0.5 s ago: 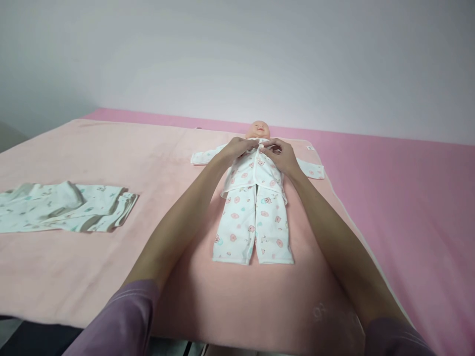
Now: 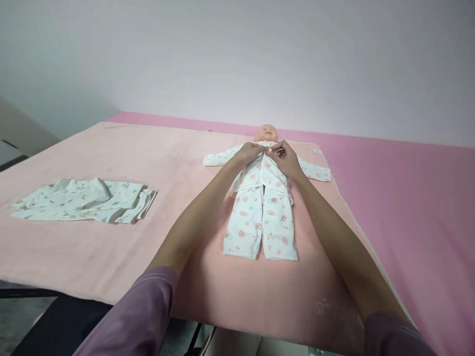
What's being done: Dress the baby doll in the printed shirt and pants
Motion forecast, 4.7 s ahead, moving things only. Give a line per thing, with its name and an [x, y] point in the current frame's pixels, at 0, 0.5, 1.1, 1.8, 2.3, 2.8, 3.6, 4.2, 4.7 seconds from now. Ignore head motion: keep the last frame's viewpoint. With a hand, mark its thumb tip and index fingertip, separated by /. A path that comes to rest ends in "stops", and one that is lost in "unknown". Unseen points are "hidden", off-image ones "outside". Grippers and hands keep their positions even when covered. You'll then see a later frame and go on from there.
right hand: [265, 151]/[273, 151] [271, 143]/[272, 142] [266, 139]/[272, 139] [265, 141]/[269, 140] [266, 141]/[271, 141] [265, 141]/[271, 141] [265, 144]/[269, 144] [266, 143]/[269, 141] [266, 143]/[271, 140]

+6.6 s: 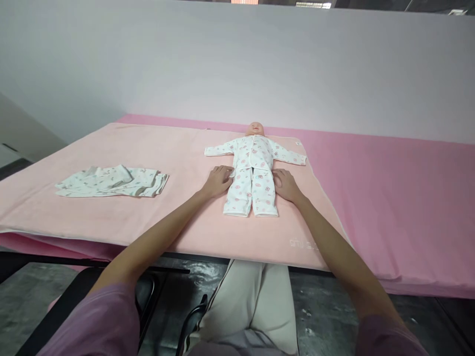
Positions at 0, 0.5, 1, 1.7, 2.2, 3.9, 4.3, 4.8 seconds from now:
right hand: [270, 182]/[269, 174] [271, 180]/[271, 180] [271, 182]/[271, 181] [274, 182]/[282, 187] [275, 180]/[285, 188] [265, 188]/[282, 194] stops

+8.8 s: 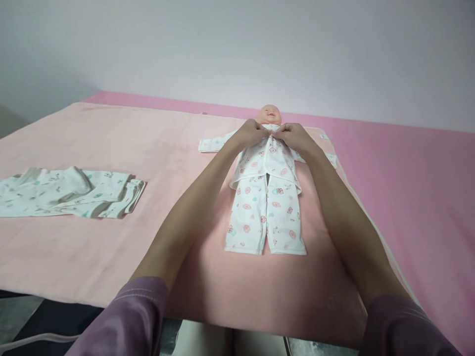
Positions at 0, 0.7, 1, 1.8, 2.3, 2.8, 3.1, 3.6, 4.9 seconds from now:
white baby pants with pink print: [266, 213] [266, 213] [266, 213] [266, 213] [266, 213] [266, 213] [266, 213] [270, 195] [275, 239]
left hand: [272, 134]/[257, 135] [267, 125]/[261, 127] [269, 125]/[257, 128] [270, 122]/[268, 127] [264, 146]/[269, 133] [260, 166]/[259, 161] [206, 150]/[206, 160] [268, 141]/[262, 134] [257, 230]/[244, 200]
right hand: [270, 136]/[278, 138] [268, 125]/[273, 129] [269, 125]/[273, 130] [273, 120]/[273, 126] [271, 158]/[271, 142] [283, 165]/[279, 162] [337, 164]/[340, 176] [286, 145]/[289, 138] [279, 225]/[285, 193]

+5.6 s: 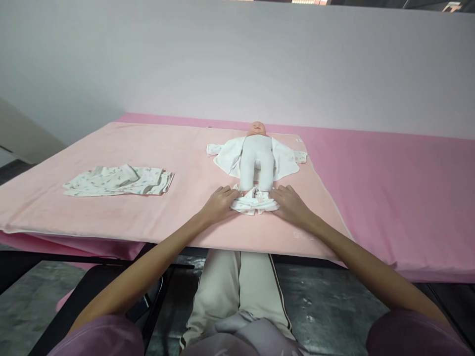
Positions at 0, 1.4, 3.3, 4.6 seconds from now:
white baby pants with pink print: [254, 202] [303, 150] [283, 186] [114, 211]
left hand: [243, 206]/[238, 201] [304, 94]/[265, 94] [359, 108]/[319, 95] [108, 177]/[94, 164]
right hand: [269, 205]/[271, 205] [338, 80]/[375, 87] [288, 246]/[323, 175] [253, 158]/[253, 151]

